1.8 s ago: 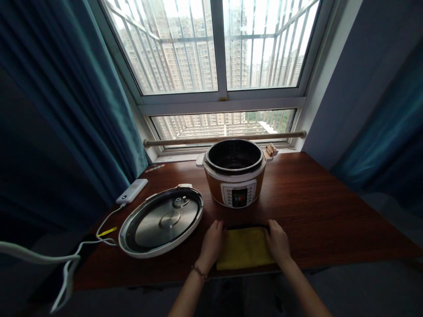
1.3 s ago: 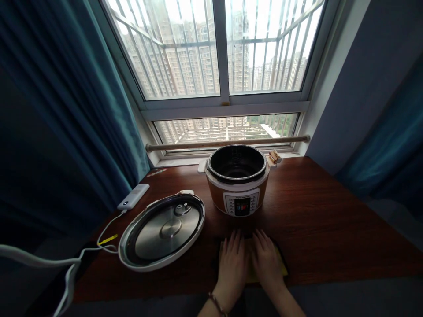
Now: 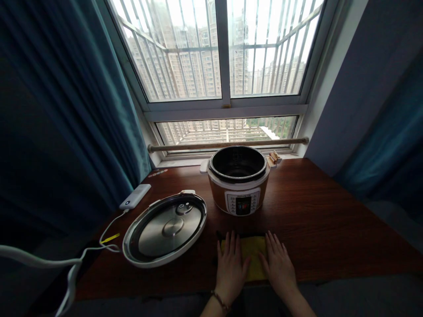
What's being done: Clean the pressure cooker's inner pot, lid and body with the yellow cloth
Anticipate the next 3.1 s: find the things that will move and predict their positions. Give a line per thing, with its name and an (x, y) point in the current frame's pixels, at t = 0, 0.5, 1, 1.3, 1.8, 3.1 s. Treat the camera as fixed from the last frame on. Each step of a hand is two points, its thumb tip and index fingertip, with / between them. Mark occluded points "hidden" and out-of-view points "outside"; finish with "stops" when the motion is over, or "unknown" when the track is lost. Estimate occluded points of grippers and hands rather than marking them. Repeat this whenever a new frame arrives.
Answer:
left hand: (246, 256)/(240, 235) (185, 277)/(182, 266) (146, 263)/(146, 258) (149, 260)/(146, 255) stops
right hand: (260, 253)/(265, 235) (224, 237)/(222, 237) (193, 233)/(193, 239) (191, 233)/(191, 235) (191, 235)/(192, 235) (193, 237)/(193, 235)

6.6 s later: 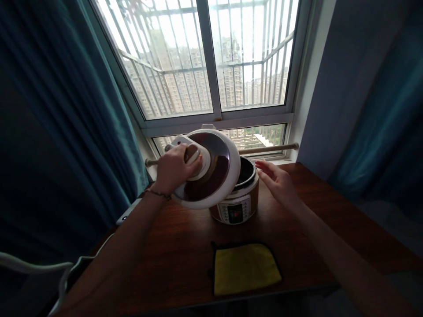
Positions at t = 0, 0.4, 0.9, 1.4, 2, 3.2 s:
pressure cooker lid: (203, 168) (221, 165) (227, 168) stops
left hand: (201, 159)/(191, 152) (224, 151)/(217, 148) (229, 155)/(224, 153) (232, 158)/(227, 156) (233, 158)/(229, 155) (232, 160)/(233, 151)
right hand: (258, 173)/(256, 162) (249, 151)/(248, 148) (250, 158)/(251, 162) (250, 162)/(252, 163) (238, 150)/(238, 154) (247, 161)/(249, 162)

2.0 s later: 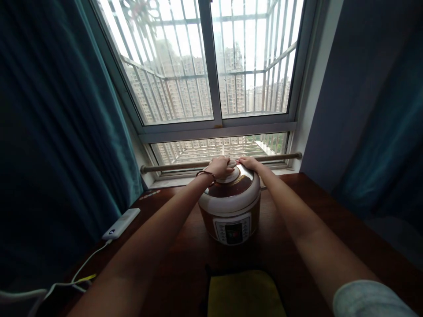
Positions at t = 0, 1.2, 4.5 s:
left hand: (233, 170)/(229, 166) (231, 173)/(233, 163) (200, 177)/(205, 181)
right hand: (239, 160)/(238, 164) (248, 174)/(250, 175) (216, 172)/(223, 168)

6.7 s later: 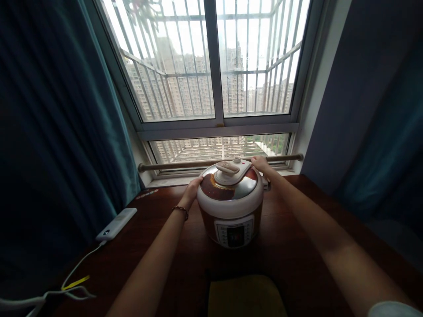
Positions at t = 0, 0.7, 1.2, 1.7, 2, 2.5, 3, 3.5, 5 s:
left hand: (202, 177)/(207, 179) (202, 181)/(203, 180) (201, 181)/(202, 179) (202, 181)/(203, 178) (202, 182)/(204, 178) (211, 175)/(204, 165) (238, 176)/(232, 168) (240, 173)/(234, 166) (247, 169)/(235, 166)
right hand: (251, 159)/(250, 165) (258, 167)/(261, 172) (243, 187)/(250, 175) (244, 189)/(248, 177) (245, 189)/(248, 177) (269, 184)/(270, 172) (272, 175)/(264, 179) stops

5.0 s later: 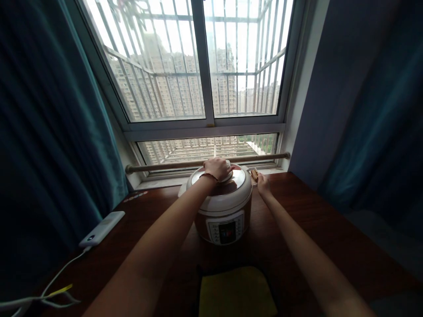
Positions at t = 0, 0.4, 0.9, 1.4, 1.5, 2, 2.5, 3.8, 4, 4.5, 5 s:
yellow cloth: (236, 292) (236, 292) (236, 292) (236, 292) (236, 292) (236, 292) (235, 300) (249, 302) (264, 300) (308, 290) (323, 284)
left hand: (236, 167)/(224, 165) (234, 164)/(224, 165) (234, 165)/(224, 165) (235, 165)/(224, 165) (236, 166)/(224, 163) (217, 276)/(211, 248) (228, 314)/(227, 287) (245, 314)/(239, 287) (259, 315)/(253, 285) outside/(301, 282) outside/(330, 285)
right hand: (260, 173)/(254, 177) (259, 173)/(254, 176) (251, 174)/(250, 170) (249, 176)/(248, 170) (249, 176)/(248, 170) (248, 277)/(249, 250) (241, 305)/(242, 275) (256, 305)/(257, 273) (270, 302)/(270, 272) (316, 293)/(313, 265) (335, 285)/(330, 259)

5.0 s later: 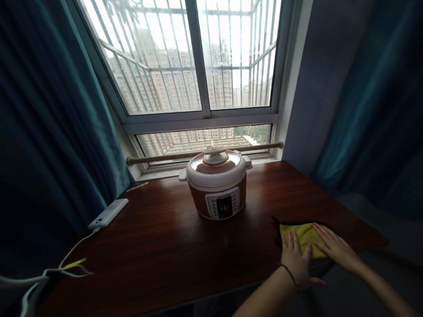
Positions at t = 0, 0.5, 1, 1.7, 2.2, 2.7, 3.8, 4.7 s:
yellow cloth: (306, 242) (308, 240) (308, 239) (304, 234) stops
pressure cooker lid: (216, 167) (216, 167) (216, 167) (216, 167) (216, 167) (220, 167) (235, 166) (253, 161)
brown and white pressure cooker body: (219, 198) (219, 198) (219, 198) (219, 198) (219, 200) (224, 199) (237, 199) (253, 189)
right hand: (318, 246)/(315, 228) (320, 243)/(315, 224) (319, 240)/(314, 222) (279, 186)/(277, 188) (243, 154)/(244, 163) (245, 153)/(247, 160) (258, 153)/(259, 160) (270, 148)/(273, 150)

